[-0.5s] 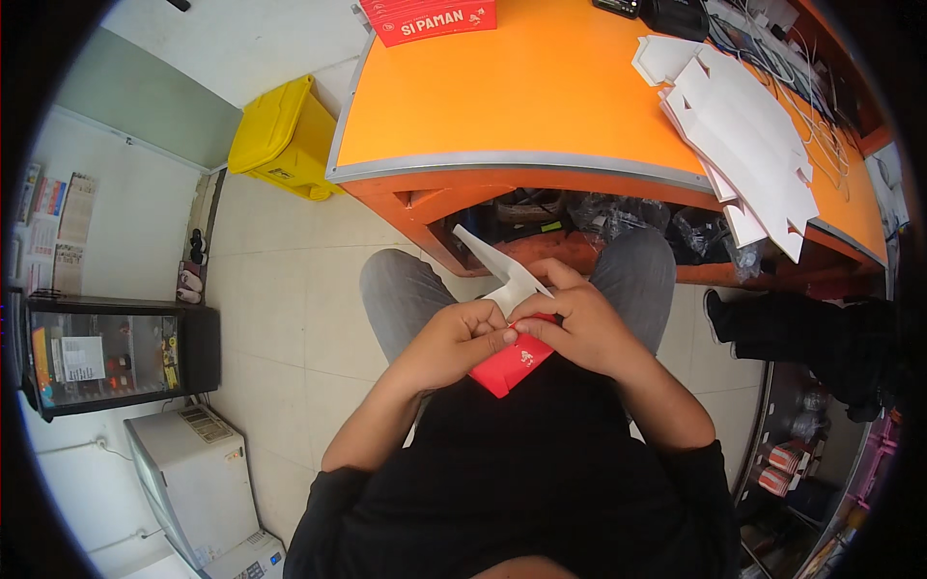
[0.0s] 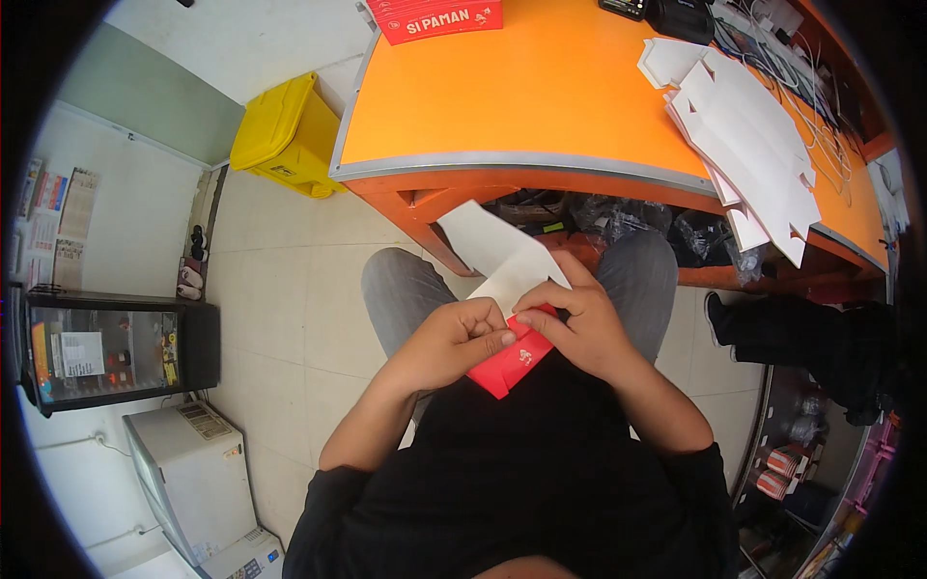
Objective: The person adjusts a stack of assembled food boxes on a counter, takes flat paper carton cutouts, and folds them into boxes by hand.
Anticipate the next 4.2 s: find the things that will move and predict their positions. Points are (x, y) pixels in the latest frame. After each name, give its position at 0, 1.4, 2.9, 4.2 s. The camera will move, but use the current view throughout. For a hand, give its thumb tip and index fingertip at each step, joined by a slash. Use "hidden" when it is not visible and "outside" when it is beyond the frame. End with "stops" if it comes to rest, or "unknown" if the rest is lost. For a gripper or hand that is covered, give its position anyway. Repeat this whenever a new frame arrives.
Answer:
red and white SI PAMAN food box: (510, 316) (455, 288) (438, 167) hidden
left hand: (513, 338)/(502, 345) (443, 314)/(463, 253) (387, 272)/(401, 212) unknown
right hand: (524, 321)/(523, 311) (483, 356)/(482, 267) (548, 261)/(568, 141) unknown

